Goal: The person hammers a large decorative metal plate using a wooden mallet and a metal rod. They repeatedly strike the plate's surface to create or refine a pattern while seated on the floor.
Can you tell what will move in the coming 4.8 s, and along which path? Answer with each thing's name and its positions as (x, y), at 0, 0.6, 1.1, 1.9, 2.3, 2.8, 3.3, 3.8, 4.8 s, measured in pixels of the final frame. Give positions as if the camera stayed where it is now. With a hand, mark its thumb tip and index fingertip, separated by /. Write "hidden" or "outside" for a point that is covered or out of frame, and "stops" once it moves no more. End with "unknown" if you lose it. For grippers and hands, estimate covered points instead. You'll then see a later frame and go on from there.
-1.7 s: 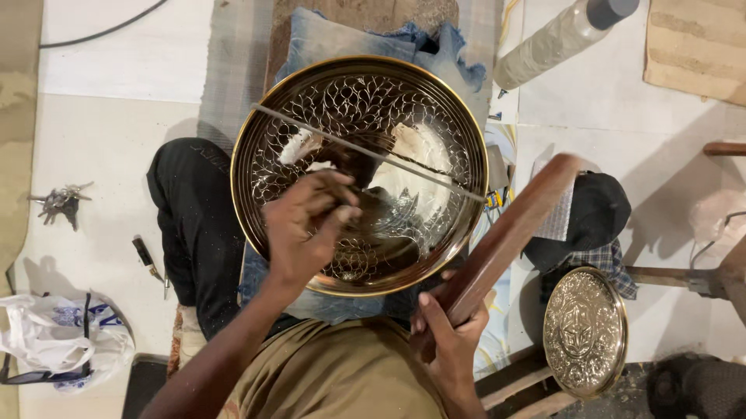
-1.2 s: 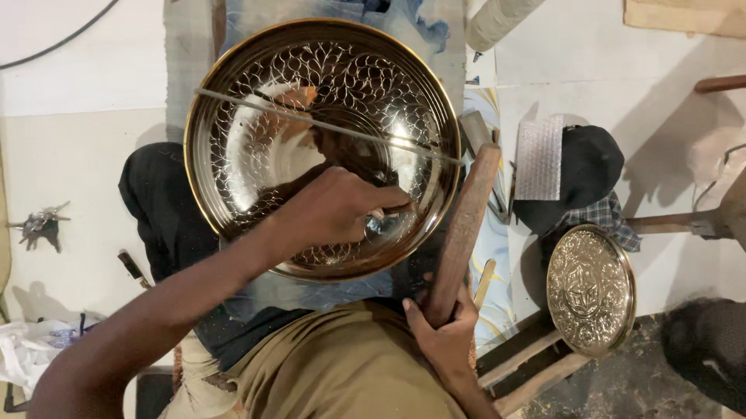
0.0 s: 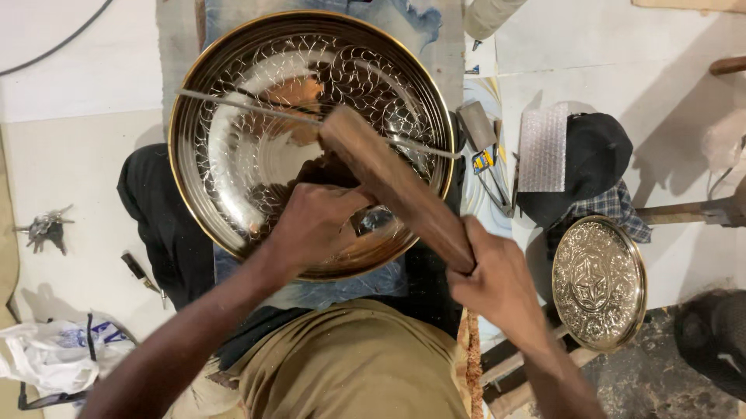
wooden mallet stick: (399, 189) (354, 181) (411, 201) (405, 229) (448, 282) (420, 226) (333, 195) (343, 169) (458, 123)
small metal chisel: (364, 209) (346, 217) (338, 226) (353, 237) (349, 251) (350, 231) (323, 225) (335, 204) (368, 202)
left hand: (382, 223)/(379, 195) (348, 215)/(349, 196) (334, 230)/(346, 202) (318, 238)/(368, 227) (337, 244)/(351, 246) (313, 230)/(360, 226) (315, 226)/(335, 192) (335, 211)/(346, 179) (352, 209)/(380, 187)
right hand: (448, 265)/(458, 231) (471, 238)/(462, 200) (385, 293)/(404, 273) (405, 291)/(422, 269) (399, 306)/(414, 296) (402, 286)/(420, 259) (409, 254)/(417, 212) (439, 223)/(427, 187) (444, 223)/(454, 190)

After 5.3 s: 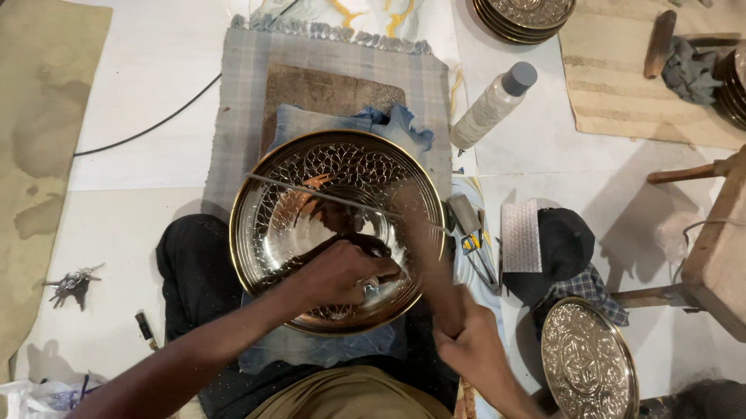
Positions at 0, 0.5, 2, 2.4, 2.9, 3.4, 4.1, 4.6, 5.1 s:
wooden mallet stick: (428, 258) (418, 299) (359, 255) (401, 200) (382, 220) (387, 264) (431, 356) (478, 277) (405, 230)
small metal chisel: (382, 278) (380, 290) (348, 288) (360, 279) (366, 282) (373, 291) (384, 320) (359, 273) (364, 282)
left hand: (359, 284)/(401, 272) (367, 292)/(396, 291) (341, 295)/(353, 270) (339, 286)/(361, 260) (348, 290)/(370, 263) (375, 302)/(384, 284) (369, 303)/(386, 301) (363, 287)/(374, 270) (343, 287)/(369, 266)
right hand: (435, 326)/(447, 298) (419, 354)/(440, 335) (439, 306)/(429, 274) (415, 283)/(421, 251) (431, 304)/(430, 268) (438, 326)/(439, 298) (411, 382)/(428, 365) (418, 329)/(435, 318) (417, 303)/(428, 278)

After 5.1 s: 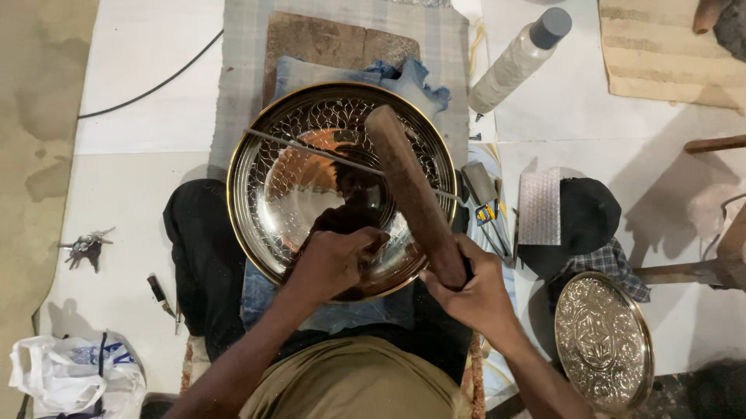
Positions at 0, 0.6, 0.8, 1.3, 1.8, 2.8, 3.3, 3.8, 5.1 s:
wooden mallet stick: (416, 196) (361, 226) (359, 230) (357, 230) (373, 226) (483, 297) (388, 213) (358, 240) (379, 235)
small metal chisel: (372, 250) (357, 262) (353, 264) (361, 263) (373, 266) (396, 279) (373, 261) (356, 276) (374, 272)
left hand: (351, 255)/(377, 233) (349, 268)/(357, 250) (351, 263)/(356, 254) (353, 265)/(367, 241) (370, 275)/(386, 250) (381, 284)/(404, 279) (358, 280)/(376, 246) (350, 270)/(360, 254) (361, 285)/(382, 251)
right hand: (427, 272)/(438, 247) (457, 272)/(450, 236) (451, 270)/(443, 236) (447, 260)/(438, 228) (445, 282)/(444, 252) (439, 332)/(455, 325) (455, 290)/(448, 252) (451, 275)/(441, 242) (457, 290)/(450, 253)

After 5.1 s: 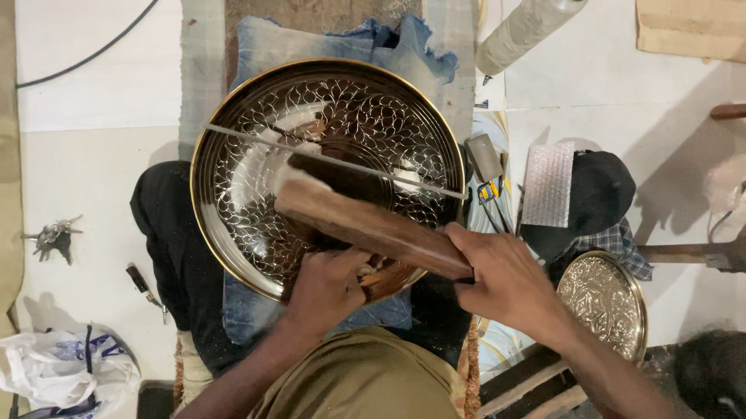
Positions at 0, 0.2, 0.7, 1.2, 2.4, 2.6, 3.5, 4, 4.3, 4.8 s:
wooden mallet stick: (373, 228) (383, 243) (419, 270) (434, 307) (336, 219) (340, 190) (361, 218) (407, 261) (463, 294) (441, 296)
small metal chisel: (368, 265) (368, 270) (377, 279) (378, 289) (354, 267) (358, 265) (367, 272) (374, 281) (390, 295) (375, 262)
left hand: (355, 280)/(376, 244) (356, 280)/(379, 252) (374, 281)/(402, 275) (365, 288)/(383, 284) (348, 277)/(356, 255) (350, 279)/(358, 246) (351, 287)/(370, 264) (365, 290)/(395, 265) (368, 291)/(402, 290) (364, 270)/(388, 258)
right hand: (458, 289)/(452, 248) (460, 301)/(459, 265) (443, 337)/(459, 308) (441, 346)/(455, 327) (434, 274)/(423, 236) (422, 266)/(414, 228) (447, 289)/(442, 249) (463, 320)/(469, 292) (435, 344)/(449, 322) (420, 341)/(439, 332)

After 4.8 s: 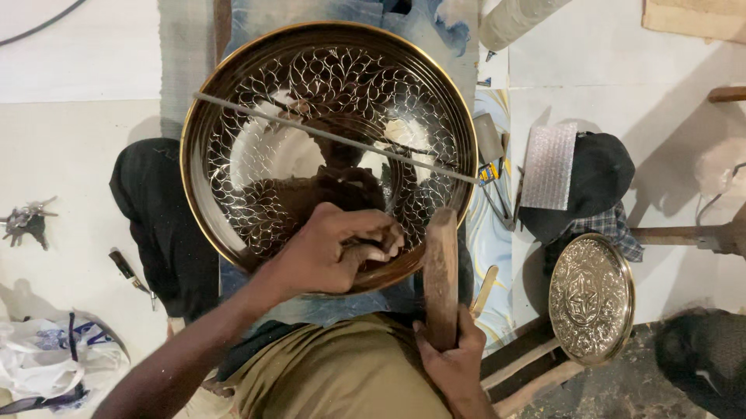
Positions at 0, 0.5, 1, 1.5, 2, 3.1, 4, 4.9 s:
wooden mallet stick: (441, 279) (431, 261) (508, 307) (449, 221) (386, 203) (455, 260) (459, 217) (383, 183)
small metal chisel: (380, 247) (374, 265) (384, 282) (366, 267) (346, 261) (374, 278) (358, 225) (362, 233)
left hand: (367, 255)/(394, 243) (366, 268)/(387, 258) (370, 280)/(403, 278) (345, 285)/(373, 255) (336, 277)/(351, 247) (347, 283)/(389, 263) (338, 235)/(364, 203) (340, 238)/(369, 216)
right hand: (419, 325)/(439, 315) (415, 318)/(435, 312) (440, 324)/(460, 312) (449, 304)/(451, 270) (441, 283)/(446, 256) (443, 325)/(454, 294) (410, 296)/(429, 278) (454, 284)/(455, 242)

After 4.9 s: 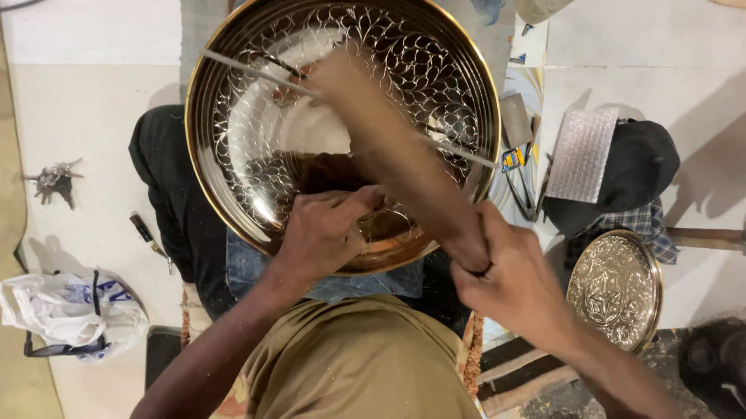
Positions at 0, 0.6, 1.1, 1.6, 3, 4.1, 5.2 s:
wooden mallet stick: (399, 161) (417, 189) (466, 264) (469, 228) (352, 181) (428, 231) (389, 189)
small metal chisel: (373, 212) (379, 219) (394, 238) (400, 219) (356, 221) hidden (367, 219)
left hand: (351, 216)/(382, 194) (366, 218)/(402, 205) (371, 217)/(400, 228) (359, 205)/(414, 205) (340, 224)/(362, 193) (371, 209)/(405, 213) (346, 228)/(378, 202)
right hand: (465, 270)/(470, 228) (449, 278)/(466, 241) (432, 286)/(447, 286) (422, 298)/(440, 280) (460, 257)/(462, 207) (436, 295)/(455, 278) (466, 280)/(476, 241)

